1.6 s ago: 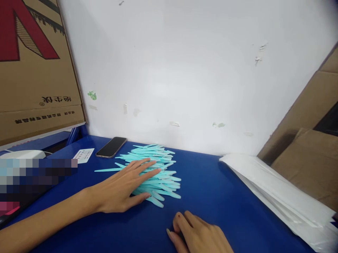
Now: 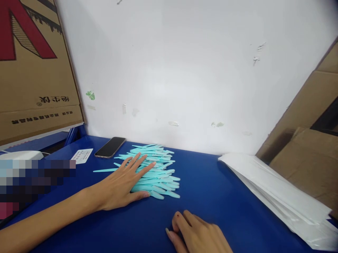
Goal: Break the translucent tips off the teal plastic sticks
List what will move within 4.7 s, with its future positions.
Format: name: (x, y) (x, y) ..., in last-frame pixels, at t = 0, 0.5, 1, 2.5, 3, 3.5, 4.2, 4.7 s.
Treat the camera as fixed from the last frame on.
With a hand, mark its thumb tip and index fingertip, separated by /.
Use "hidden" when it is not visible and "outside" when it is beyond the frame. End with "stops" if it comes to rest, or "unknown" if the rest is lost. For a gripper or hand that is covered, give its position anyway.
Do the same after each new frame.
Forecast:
right hand: (171, 226)/(176, 230) (171, 226)/(177, 231) (176, 214)/(179, 219) unknown

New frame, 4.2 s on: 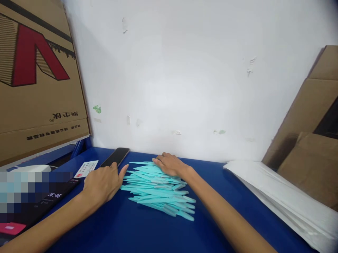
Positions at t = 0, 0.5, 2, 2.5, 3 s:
left hand: (125, 166)/(113, 172) (131, 176)/(130, 177) (131, 171)/(122, 180) (137, 173)/(132, 182) (136, 171)/(128, 175)
right hand: (154, 160)/(157, 164) (154, 165)/(158, 163) (159, 166)/(159, 160) unknown

